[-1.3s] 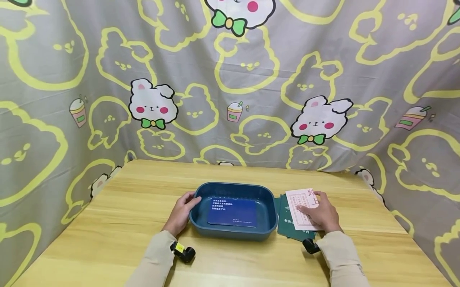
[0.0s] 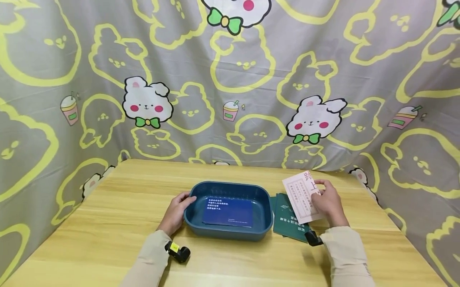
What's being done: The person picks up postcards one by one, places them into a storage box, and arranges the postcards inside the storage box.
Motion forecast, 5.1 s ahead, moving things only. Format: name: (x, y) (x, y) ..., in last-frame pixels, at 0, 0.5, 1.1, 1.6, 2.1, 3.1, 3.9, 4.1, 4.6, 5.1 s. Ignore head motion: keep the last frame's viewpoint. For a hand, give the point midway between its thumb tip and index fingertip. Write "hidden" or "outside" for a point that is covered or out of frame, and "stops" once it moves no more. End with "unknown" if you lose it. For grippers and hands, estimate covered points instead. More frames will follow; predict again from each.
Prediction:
pale pink postcard with red text: (303, 197) (298, 194) (297, 191) (295, 190) (286, 190) (267, 190) (251, 187) (251, 189) (243, 193) (242, 193)
right hand: (317, 189) (311, 185) (307, 180) (305, 177) (296, 177) (273, 176) (258, 174) (257, 175) (249, 180) (246, 181)

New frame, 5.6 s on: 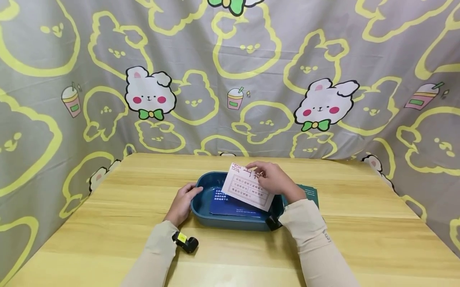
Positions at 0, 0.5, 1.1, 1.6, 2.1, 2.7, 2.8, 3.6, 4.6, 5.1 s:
pale pink postcard with red text: (248, 187) (243, 191) (238, 195) (238, 196) (236, 201) stops
green postcard with planet drawing: (310, 196) (310, 196) (310, 196) (310, 196) (310, 196) (310, 196) (310, 196) (310, 196) (310, 196) (300, 209)
right hand: (253, 173) (248, 178) (242, 182) (244, 187) (245, 196) (242, 203) (242, 203) (247, 188) (294, 179) (316, 198)

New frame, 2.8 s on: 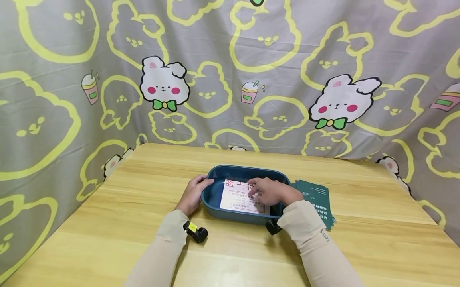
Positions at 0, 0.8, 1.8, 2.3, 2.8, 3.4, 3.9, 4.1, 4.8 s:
green postcard with planet drawing: (313, 199) (313, 199) (313, 199) (320, 206) (323, 204) (330, 193) (337, 183) (337, 180) (336, 172)
right hand: (253, 198) (259, 184) (306, 177) (328, 197) (331, 200) unknown

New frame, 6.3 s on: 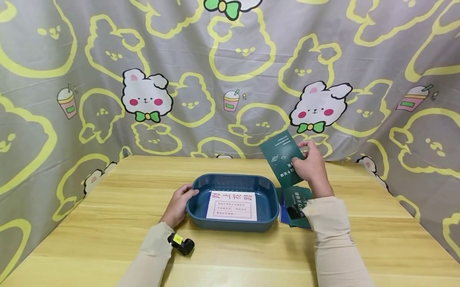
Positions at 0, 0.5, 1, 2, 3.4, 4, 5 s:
green postcard with planet drawing: (283, 159) (277, 160) (268, 161) (256, 169) (243, 181) (236, 193) (237, 199)
right hand: (299, 153) (292, 153) (284, 153) (270, 158) (253, 171) (246, 179) (242, 187)

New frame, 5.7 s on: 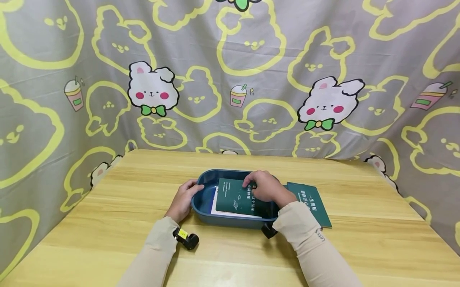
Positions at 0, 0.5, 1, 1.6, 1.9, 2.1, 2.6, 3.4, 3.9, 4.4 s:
right hand: (250, 191) (247, 192) (244, 197) (241, 195) (244, 196) (245, 203) (246, 204) (266, 179) (292, 175) (308, 181)

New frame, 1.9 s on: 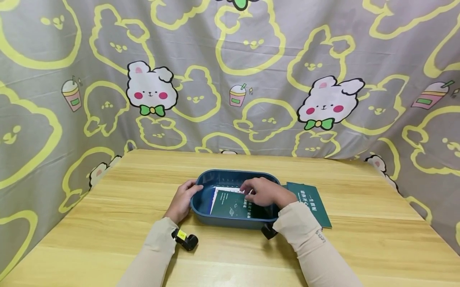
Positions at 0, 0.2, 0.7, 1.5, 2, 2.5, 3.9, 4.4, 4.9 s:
green postcard with large white text: (308, 202) (308, 202) (308, 202) (308, 202) (308, 202) (308, 202) (313, 188) (315, 179) (311, 173)
right hand: (243, 196) (245, 203) (245, 205) (266, 179) (292, 175) (308, 181) (321, 177) (319, 168) (317, 160)

